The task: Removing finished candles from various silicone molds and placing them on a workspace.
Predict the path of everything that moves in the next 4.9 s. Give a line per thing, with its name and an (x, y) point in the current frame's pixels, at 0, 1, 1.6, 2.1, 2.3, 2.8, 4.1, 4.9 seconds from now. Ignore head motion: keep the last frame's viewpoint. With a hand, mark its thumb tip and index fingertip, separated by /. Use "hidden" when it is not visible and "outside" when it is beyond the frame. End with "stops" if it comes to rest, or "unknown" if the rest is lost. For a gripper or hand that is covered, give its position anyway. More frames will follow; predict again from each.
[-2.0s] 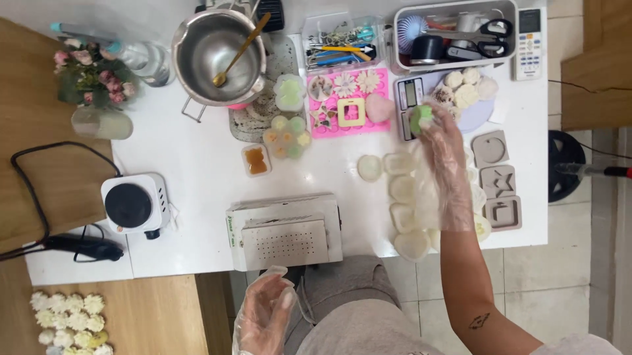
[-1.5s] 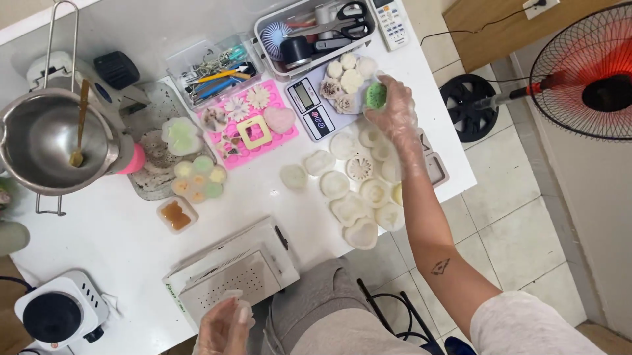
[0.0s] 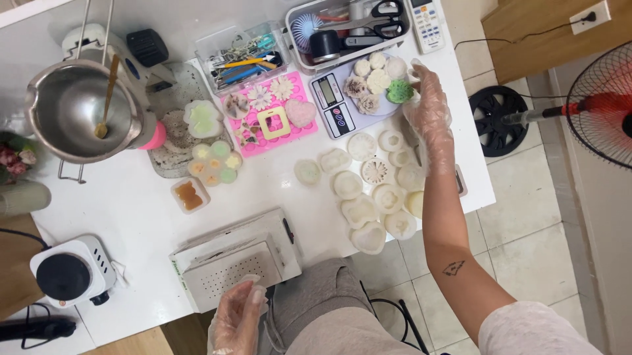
small square mold with amber bear candle: (190, 195) (190, 195) (190, 195) (199, 193) (197, 195) (199, 196) (205, 196) (209, 189)
left hand: (257, 293)/(253, 284) (183, 281)/(183, 258) (204, 221)/(172, 181) (207, 215)/(179, 176) (210, 215)/(181, 176) (207, 216)/(180, 179) (208, 217)/(185, 183) (177, 235)/(160, 215)
right hand: (409, 104)/(415, 66) (259, 243)/(257, 219) (228, 266)/(236, 238) (211, 220)/(206, 186) (213, 216)/(195, 175) (215, 209)/(192, 173) (211, 200)/(190, 171) (240, 178)/(238, 143)

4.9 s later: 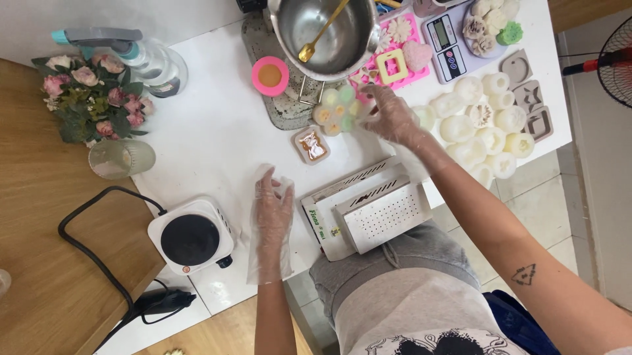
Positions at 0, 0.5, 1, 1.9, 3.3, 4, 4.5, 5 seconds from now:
green succulent-shaped candle: (510, 34) (510, 34) (510, 34) (529, 31) (354, 112) (289, 39) (274, 31) (268, 44)
round pink silicone mold with orange wax: (270, 76) (270, 76) hidden hidden (277, 61) (271, 166) (285, 192) (273, 218)
left hand: (293, 190)/(272, 168) (289, 101)/(243, 67) (294, 94)/(261, 65) (297, 171)/(259, 149) (301, 76)/(248, 52) (292, 166)/(248, 157) (303, 198)/(268, 181) (296, 222)/(257, 206)
right hand: (361, 126)/(362, 88) (380, 114)/(381, 72) (492, 81)/(513, 66) (514, 39)/(541, 24) (355, 131)/(359, 98) (282, 58)/(296, 31) (271, 46)/(277, 12) (282, 113)/(277, 85)

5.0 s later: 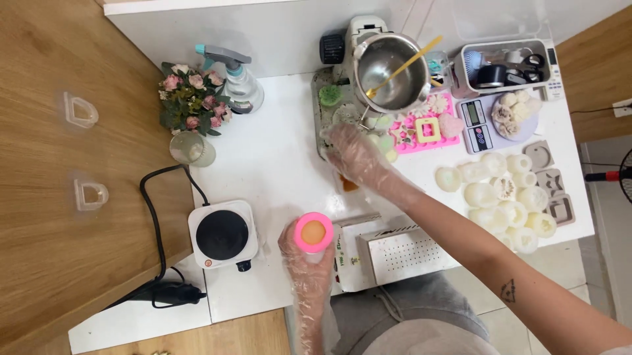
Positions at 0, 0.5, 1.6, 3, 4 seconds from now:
round pink silicone mold with orange wax: (313, 232) (375, 272) (464, 243) (491, 230) (482, 229)
left hand: (332, 239)/(302, 217) (391, 286)/(370, 248) (448, 227)/(453, 222) (460, 212)/(459, 218) (506, 226)/(471, 212)
right hand: (330, 150)/(331, 127) (379, 260)/(374, 240) (487, 217)/(460, 225) (502, 255)/(544, 220) (525, 240)/(489, 218)

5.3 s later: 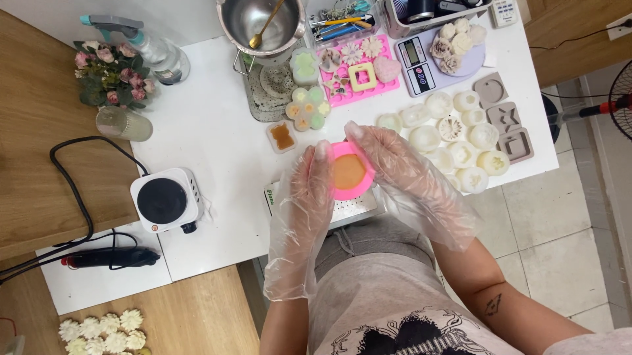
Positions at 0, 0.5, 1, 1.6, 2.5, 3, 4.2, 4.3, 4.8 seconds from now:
round pink silicone mold with orange wax: (347, 171) (329, 165) (344, 168) (349, 180) (353, 184) (347, 181) (277, 95) (278, 97) (273, 91)
left hand: (330, 175)/(319, 144) (323, 190)/(302, 162) (317, 175)/(305, 150) (325, 151)/(330, 153) (336, 166)/(334, 170) (327, 157)/(328, 164) (271, 88)/(268, 109) (272, 92)/(266, 112) (284, 105)/(266, 72)
right hand: (357, 136)/(350, 144) (357, 135)/(346, 156) (359, 134)/(347, 161) (350, 150)/(345, 157) (352, 151)/(355, 163) (351, 148)/(348, 164) (340, 95)/(351, 89) (324, 89)/(334, 73) (342, 119)/(343, 90)

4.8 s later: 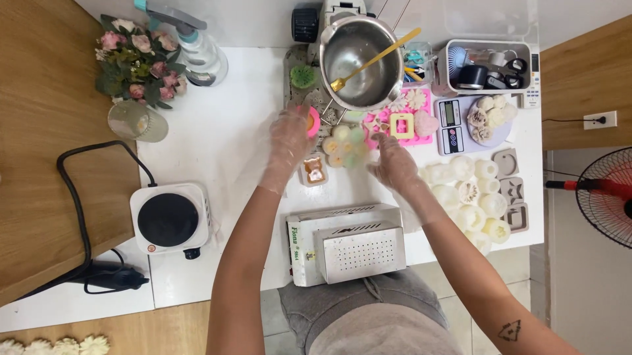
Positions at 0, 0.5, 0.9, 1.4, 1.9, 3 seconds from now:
round pink silicone mold with orange wax: (306, 121) (251, 141) (228, 143) (223, 144) (233, 143) (233, 143)
flower-shaped multi-cavity mold with pastel candles: (346, 146) (349, 151) (348, 155) (350, 161) (364, 178) (369, 177)
left hand: (315, 139)/(305, 101) (268, 146)/(233, 125) (247, 145)/(203, 129) (245, 150)/(197, 133) (274, 216)/(233, 206) (285, 286)/(244, 284)
right hand: (371, 166)/(379, 139) (368, 157)/(362, 155) (363, 158)/(364, 159) (370, 164)/(371, 154) (382, 172)/(374, 174) (386, 193)/(381, 176)

